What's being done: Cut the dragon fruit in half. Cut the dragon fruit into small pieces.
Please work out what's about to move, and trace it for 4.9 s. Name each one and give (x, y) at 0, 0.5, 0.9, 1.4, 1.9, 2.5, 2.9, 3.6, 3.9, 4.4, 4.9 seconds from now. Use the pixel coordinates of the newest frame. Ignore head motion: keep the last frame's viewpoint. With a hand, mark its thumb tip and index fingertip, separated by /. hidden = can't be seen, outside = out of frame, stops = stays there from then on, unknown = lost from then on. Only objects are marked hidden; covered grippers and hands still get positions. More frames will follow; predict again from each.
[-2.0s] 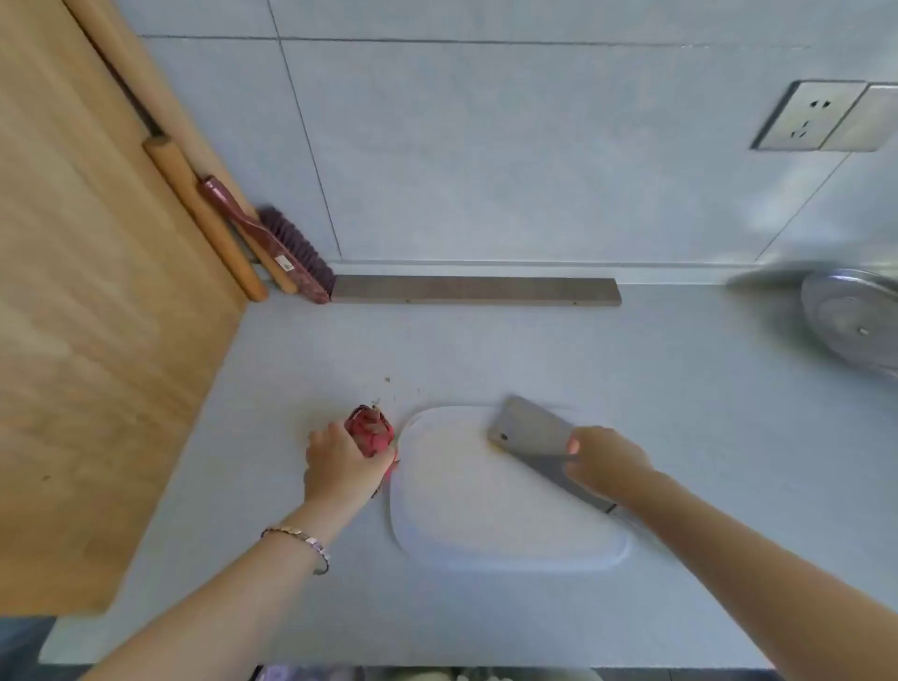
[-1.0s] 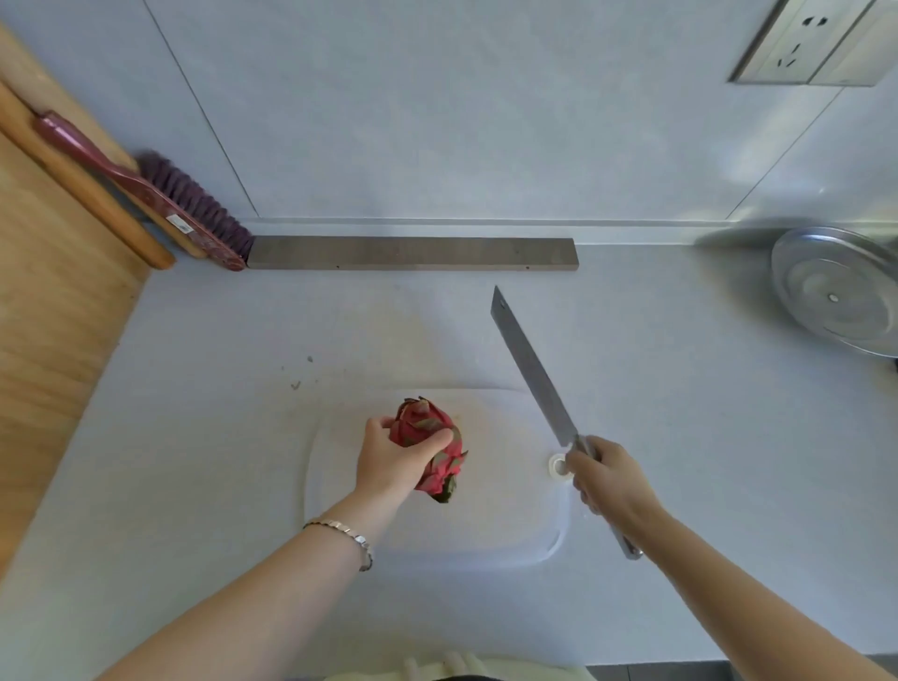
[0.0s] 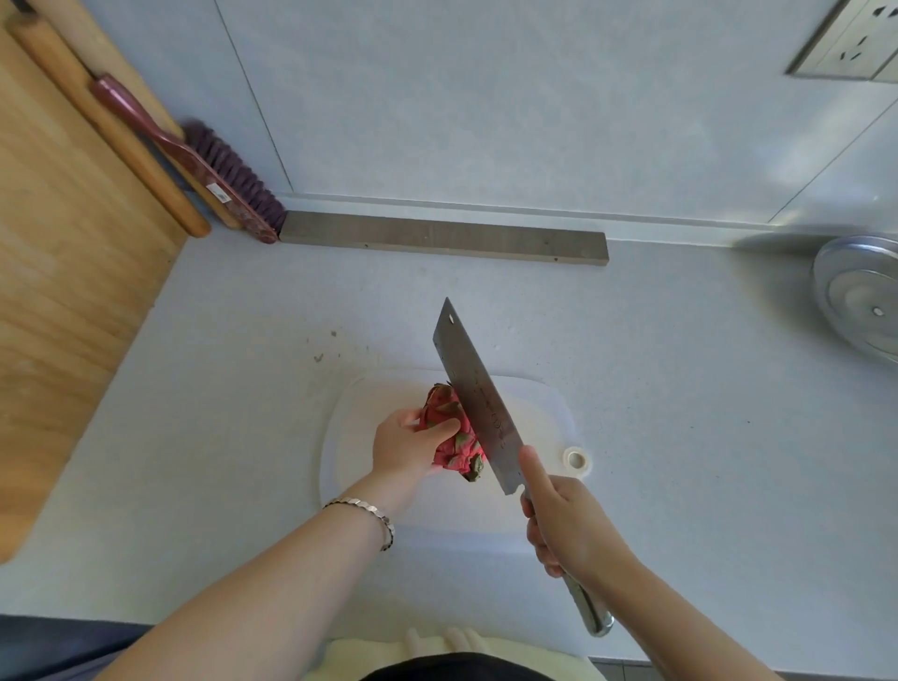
steel cleaver: (490, 421) (478, 421) (476, 412) (483, 433) (471, 423) (469, 433) (472, 419) (477, 425) (485, 422) (467, 433) (465, 428)
red dragon fruit: (450, 430) (448, 432) (448, 430) (446, 429) (447, 429) (454, 433) (431, 437) (425, 458) (419, 460) (424, 445) (421, 446)
left hand: (457, 428)/(454, 422) (459, 424)/(450, 418) (462, 421)/(447, 414) (458, 421)/(448, 417) (460, 425)/(451, 416) (459, 436)/(451, 420) (435, 434)/(423, 411) (427, 492)/(420, 424) (436, 498)/(422, 439) (441, 473)/(422, 420) (441, 474)/(420, 422)
right hand: (514, 443)/(542, 509) (502, 444)/(532, 504) (499, 426)/(527, 492) (504, 435)/(532, 506) (490, 424)/(508, 492) (482, 463)/(490, 502) (490, 442)/(508, 497) (498, 444)/(517, 500) (508, 440)/(534, 501) (489, 450)/(513, 512) (488, 446)/(509, 509)

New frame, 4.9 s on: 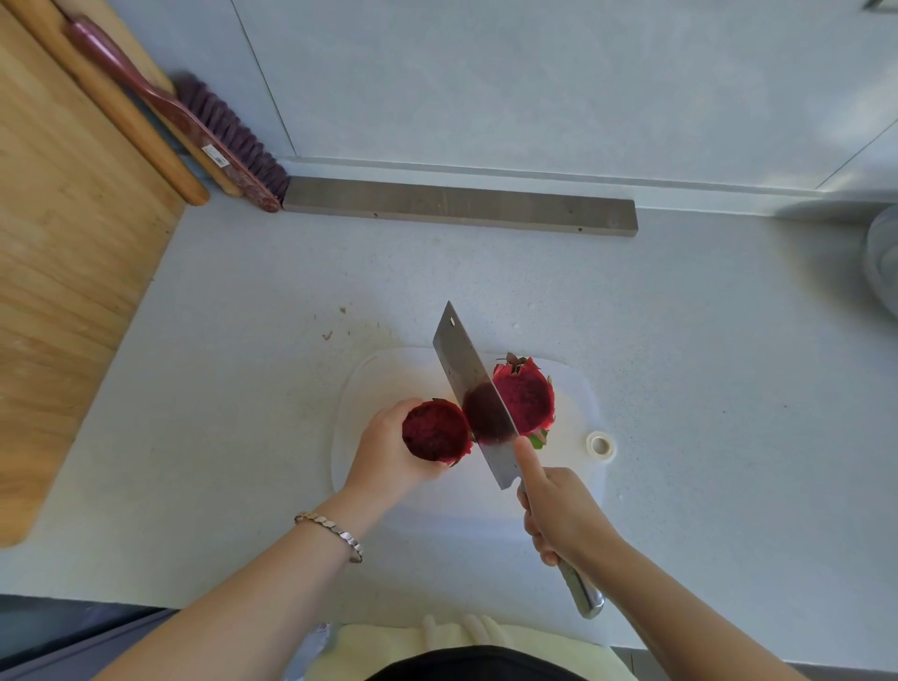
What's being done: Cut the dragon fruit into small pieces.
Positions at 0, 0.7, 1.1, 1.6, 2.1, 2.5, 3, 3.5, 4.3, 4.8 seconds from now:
steel cleaver: (485, 414) (476, 404) (474, 383) (519, 366) (486, 391) (463, 401) (453, 429) (441, 433) (420, 403) (435, 401)
red dragon fruit: (436, 431) (438, 427) (423, 442) (401, 434) (404, 439) (419, 426) (427, 430) (424, 428) (420, 426) (396, 442)
left hand: (458, 460)/(435, 405) (452, 459)/(440, 401) (441, 450)/(423, 425) (424, 462)/(390, 418) (426, 488)/(390, 416) (440, 465)/(422, 421) (455, 457)/(431, 422) (446, 458)/(423, 423) (446, 460)/(414, 421) (429, 468)/(389, 431)
right hand: (510, 434)/(533, 501) (498, 422)/(518, 482) (494, 408)/(510, 466) (545, 400)/(563, 464) (522, 422)/(561, 484) (497, 432)/(538, 492) (481, 450)/(515, 517) (463, 454)/(487, 513) (445, 447)/(471, 500) (462, 425)/(485, 484)

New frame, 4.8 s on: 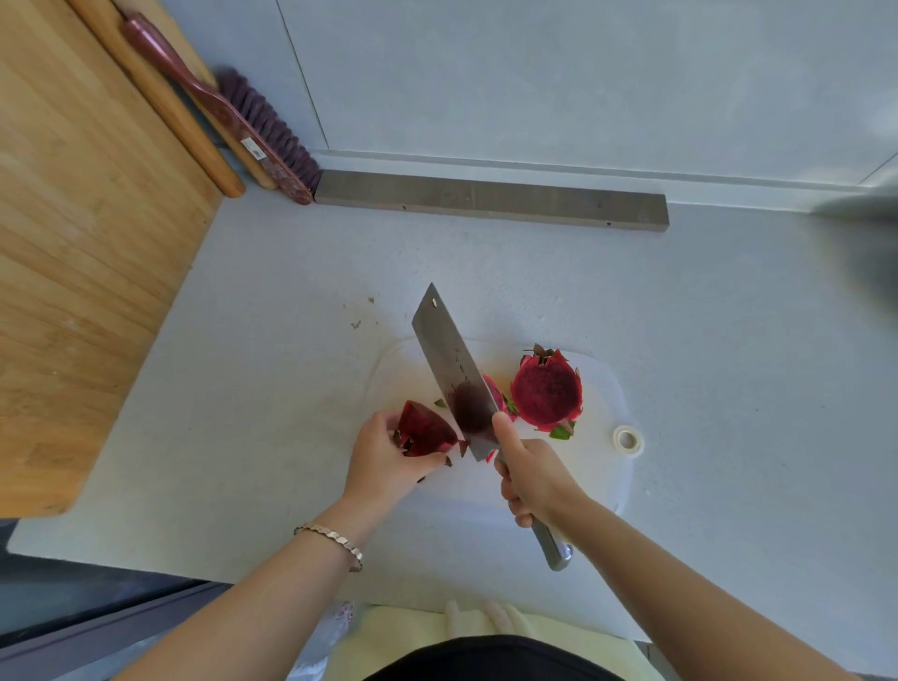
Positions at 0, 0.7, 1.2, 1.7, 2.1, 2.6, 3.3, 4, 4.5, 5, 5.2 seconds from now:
steel cleaver: (464, 389) (483, 392) (479, 398) (482, 404) (481, 406) (483, 412) (484, 422) (473, 421) (469, 413) (474, 412) (464, 413)
red dragon fruit: (424, 430) (444, 444) (444, 448) (444, 449) (442, 448) (441, 449) (433, 437) (426, 434) stops
left hand: (456, 456)/(416, 419) (448, 453)/(424, 428) (444, 454)/(428, 434) (443, 455)/(426, 430) (442, 457)/(425, 430) (443, 459)/(427, 434) (431, 449)/(416, 433) (420, 449)/(423, 425) (417, 433)/(426, 446) (423, 441)/(422, 443) (428, 441)/(428, 449)
right hand: (490, 413)/(513, 471) (511, 423)/(535, 489) (506, 427)/(529, 492) (509, 430)/(534, 493) (508, 435)/(532, 499) (512, 430)/(536, 494) (514, 438)/(528, 505) (504, 428)/(507, 496) (498, 421)/(500, 490) (506, 408)/(502, 477) (492, 412)/(491, 481)

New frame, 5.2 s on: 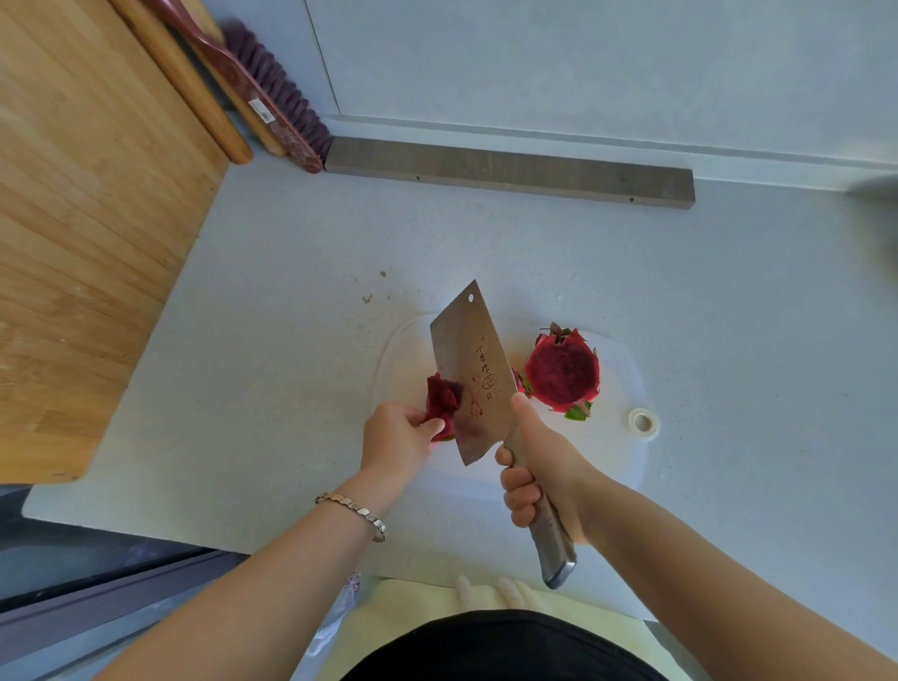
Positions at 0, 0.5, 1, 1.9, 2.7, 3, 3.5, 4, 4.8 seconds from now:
steel cleaver: (480, 390) (483, 385) (481, 385) (469, 363) (449, 359) (467, 360) (495, 367) (470, 365) (462, 377)
left hand: (440, 417)/(440, 426) (439, 418)/(436, 419) (440, 416)/(434, 414) (444, 417)/(447, 427) (469, 411)/(449, 403) (473, 411)/(444, 399) (446, 418)/(437, 412) (443, 414)/(437, 413) (440, 417)/(432, 407)
right hand: (509, 390)/(507, 459) (509, 394)/(522, 462) (502, 399)/(509, 463) (481, 393)/(480, 450) (479, 431)/(474, 431) (487, 389)/(501, 442) (519, 385)/(528, 448) (493, 383)/(514, 446) (479, 395)/(488, 458)

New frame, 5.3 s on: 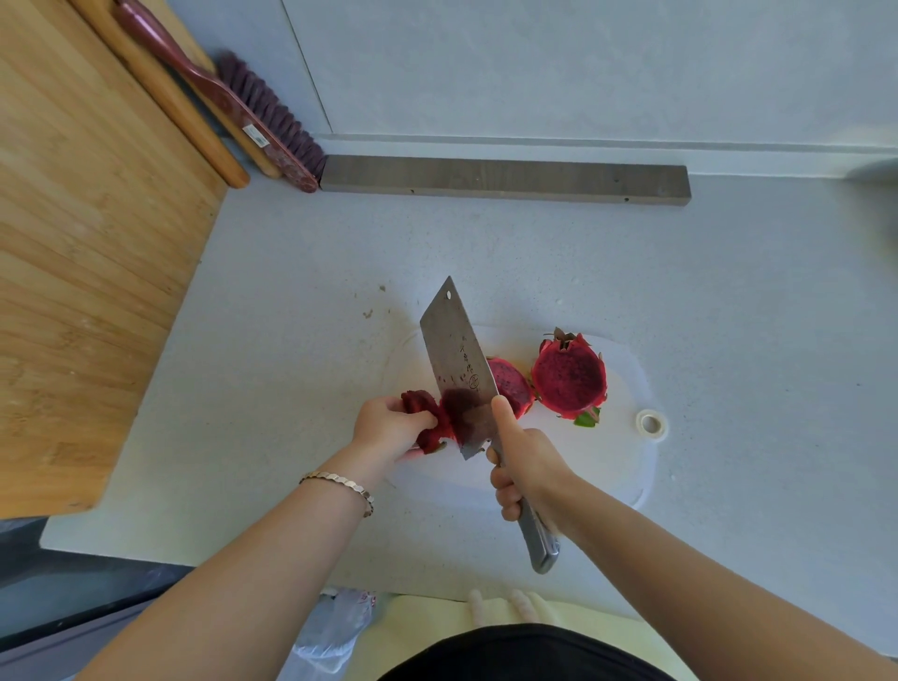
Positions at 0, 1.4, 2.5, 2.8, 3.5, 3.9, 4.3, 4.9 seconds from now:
steel cleaver: (466, 386) (458, 397) (442, 418) (441, 427) (467, 379) (546, 323) (582, 322) (590, 335)
red dragon fruit: (424, 417) (418, 444) (418, 457) (418, 461) (395, 427) (423, 383) (420, 393) (420, 393)
dragon fruit wedge: (512, 388) (512, 388) (512, 388) (512, 388) (512, 388) (512, 388) (507, 382) (468, 327)
left hand: (434, 426)/(428, 418) (428, 438)/(416, 427) (437, 456)/(419, 443) (437, 456)/(418, 444) (407, 422)/(381, 400) (425, 389)/(417, 358) (511, 399)/(502, 345) (489, 331)/(470, 313)
right hand: (490, 396)/(497, 459) (483, 417)/(503, 480) (468, 441)/(496, 501) (474, 452)/(507, 505) (495, 401)/(521, 461) (573, 351)/(593, 414) (611, 352)/(640, 419) (620, 368)/(648, 437)

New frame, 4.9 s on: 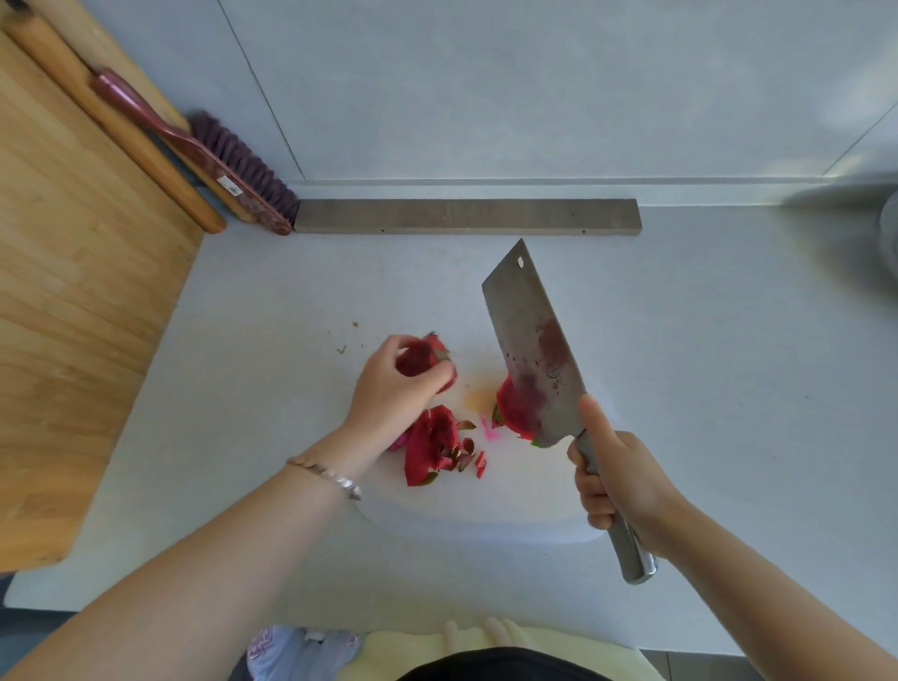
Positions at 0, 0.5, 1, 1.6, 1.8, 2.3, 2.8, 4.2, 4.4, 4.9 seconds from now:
steel cleaver: (542, 365) (439, 416) (485, 423) (482, 429) (488, 424) (487, 415) (474, 424) (493, 429) (491, 415) (478, 427)
dragon fruit wedge: (427, 362) (361, 444) (399, 490) (410, 490) (436, 482) (447, 469) (444, 470) (427, 468) stops
red dragon fruit peel: (431, 444) (410, 462) (455, 466) (470, 472) (475, 473) (475, 473) (475, 473) (475, 473) (475, 473) hidden
left hand: (451, 364)/(434, 347) (384, 425)/(367, 419) (418, 453)/(419, 449) (421, 451)/(420, 458) (449, 445)/(432, 446) (452, 466)/(444, 450) (450, 462)/(444, 446) (418, 473)/(408, 453) (422, 466)/(412, 444) (424, 468)/(412, 446)
right hand: (571, 395)/(600, 460) (455, 431)/(456, 492) (504, 444)/(511, 512) (502, 453)/(506, 516) (512, 448)/(530, 511) (522, 444)/(557, 501) (507, 453)/(539, 514) (523, 456)/(546, 518) (523, 449)/(543, 511) (508, 451)/(533, 514)

